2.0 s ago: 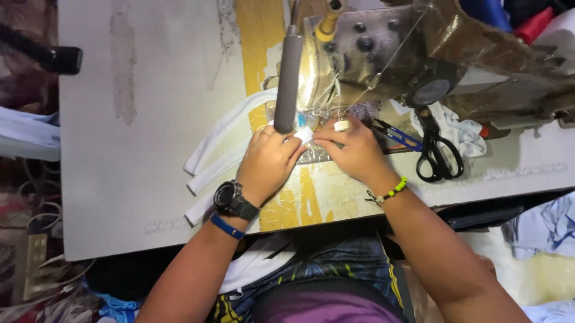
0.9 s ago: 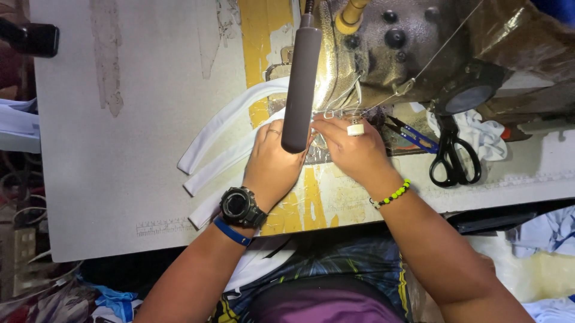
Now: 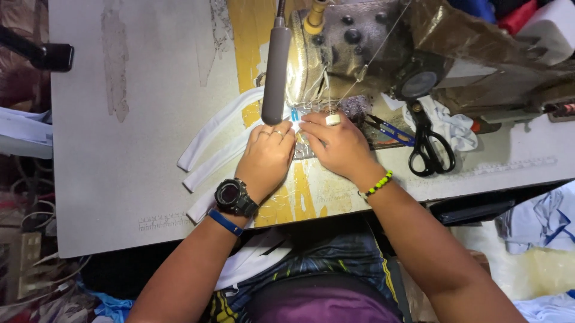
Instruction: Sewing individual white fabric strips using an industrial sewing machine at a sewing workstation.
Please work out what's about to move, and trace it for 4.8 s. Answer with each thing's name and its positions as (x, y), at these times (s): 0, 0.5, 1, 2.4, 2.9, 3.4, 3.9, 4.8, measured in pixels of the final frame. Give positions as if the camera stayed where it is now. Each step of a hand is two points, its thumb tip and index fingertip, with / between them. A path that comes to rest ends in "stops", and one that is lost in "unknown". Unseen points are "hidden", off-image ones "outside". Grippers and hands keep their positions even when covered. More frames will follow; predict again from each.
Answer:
white fabric strip: (210, 198) (208, 198) (204, 198) (198, 187) (198, 188) (231, 153) stops
white fabric strip: hidden hidden hidden hidden hidden hidden (243, 266) (266, 261)
left hand: (294, 141)/(293, 133) (293, 142)/(288, 144) (293, 139)/(290, 139) (290, 135)/(290, 129) (290, 135)/(291, 128) (260, 204)/(257, 206) (242, 286)/(238, 276) (99, 292)/(103, 266)
right hand: (309, 134)/(304, 133) (463, 136)/(492, 113) (468, 142)/(470, 123) (464, 145)/(472, 120) (470, 145)/(495, 117) (461, 184)/(452, 179) (260, 275)/(258, 270) (441, 257)/(431, 240)

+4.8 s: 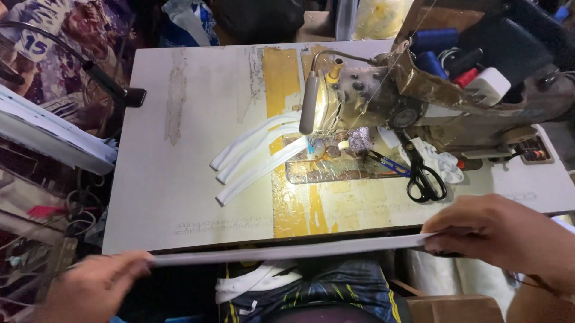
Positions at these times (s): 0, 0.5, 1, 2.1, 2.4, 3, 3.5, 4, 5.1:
white fabric strip: (287, 251) (265, 189) (305, 262) (344, 227) (348, 221) (297, 205) (284, 194) (292, 170) (235, 208)
left hand: (141, 275)/(147, 254) (31, 155)/(49, 153) (241, 169)/(218, 146) (341, 226)/(341, 221) (320, 256)/(319, 251) (278, 228)/(264, 224) (229, 230)/(230, 228) (292, 179)/(291, 175) (313, 164)/(313, 162)
right hand: (433, 249)/(424, 236) (522, 208)/(505, 189) (412, 299)/(392, 287) (349, 220)/(343, 216) (385, 191)/(381, 183) (333, 157)/(346, 163) (339, 154)/(349, 157) (326, 158)/(326, 153) (326, 156)/(324, 151)

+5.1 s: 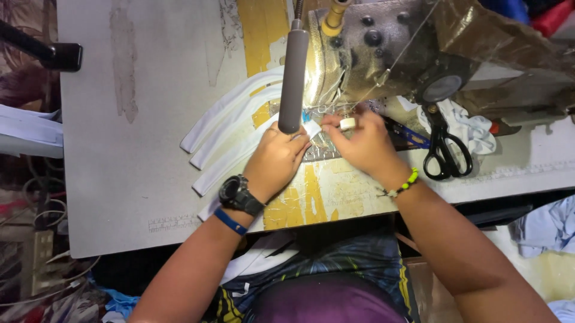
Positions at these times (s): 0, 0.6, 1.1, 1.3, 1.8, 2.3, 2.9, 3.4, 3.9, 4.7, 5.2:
right hand: (326, 130)/(324, 125) (322, 132)/(315, 130) (320, 130)/(314, 129) (317, 130)/(313, 129) (317, 131)/(312, 131) (317, 129)/(310, 129) (316, 131)/(310, 130) (320, 133)/(312, 131) (490, 141)/(526, 117) (487, 148)/(494, 128) (493, 148)/(523, 122)

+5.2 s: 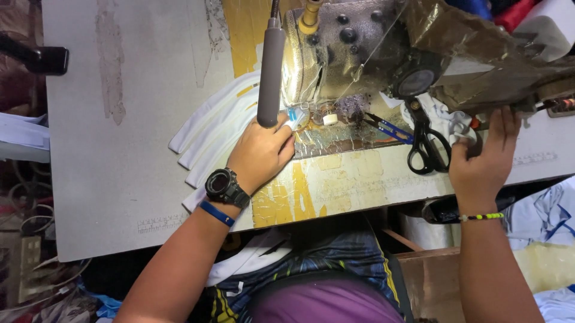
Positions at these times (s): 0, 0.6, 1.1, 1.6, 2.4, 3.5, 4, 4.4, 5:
white fabric strip: (199, 196) (197, 185) (195, 185) (194, 190) (233, 150) stops
white fabric strip: hidden hidden hidden hidden (258, 259) (261, 304) (276, 292) (271, 261) (276, 273)
left hand: (291, 137)/(285, 140) (290, 131)/(284, 133) (291, 136)/(284, 135) (292, 138)/(286, 135) (241, 263)/(242, 261) (253, 311)/(253, 307) outside/(217, 308) (142, 281)/(150, 268) outside
right hand: (470, 138)/(495, 112) (464, 140)/(471, 120) (462, 141)/(470, 120) (468, 143)/(490, 113) (280, 265)/(278, 256) (266, 313)/(273, 301) (341, 272)/(349, 273) (398, 250)/(405, 258) outside

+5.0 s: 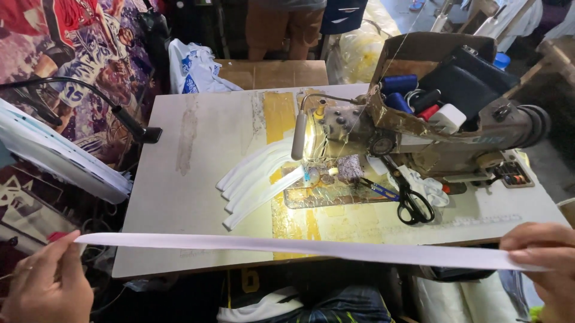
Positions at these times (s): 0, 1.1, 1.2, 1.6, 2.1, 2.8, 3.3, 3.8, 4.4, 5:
white fabric strip: (301, 248) (253, 222) (255, 221) (278, 270) (332, 278) (336, 226) (327, 251) (304, 233) (291, 198) (235, 236)
left hand: (78, 237)/(71, 233) (153, 230)/(157, 222) (140, 228)/(143, 223) (92, 226)/(81, 237) (315, 245)/(313, 236) (331, 230)/(337, 218) (334, 248)/(336, 244) (264, 277)/(265, 274) (284, 205)/(282, 208) (310, 192)/(308, 192)
right hand: (526, 262)/(513, 258) (356, 215)/(355, 217) (368, 209)/(365, 214) (533, 312)/(536, 313) (361, 300)/(340, 312) (340, 219)/(342, 215) (347, 250)/(337, 243) (346, 192)/(347, 192) (314, 188)/(317, 185) (320, 187)/(324, 184)

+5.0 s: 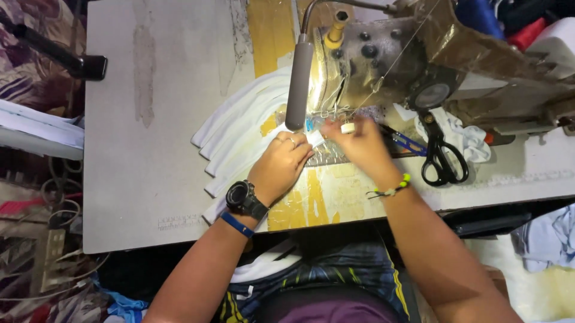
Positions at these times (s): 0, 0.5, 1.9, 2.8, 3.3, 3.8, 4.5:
right hand: (325, 141)/(330, 136) (334, 135)/(338, 133) (321, 136)/(317, 137) (320, 135)/(315, 136) (322, 136)/(317, 137) (322, 139)/(317, 139) (490, 143)/(543, 124)

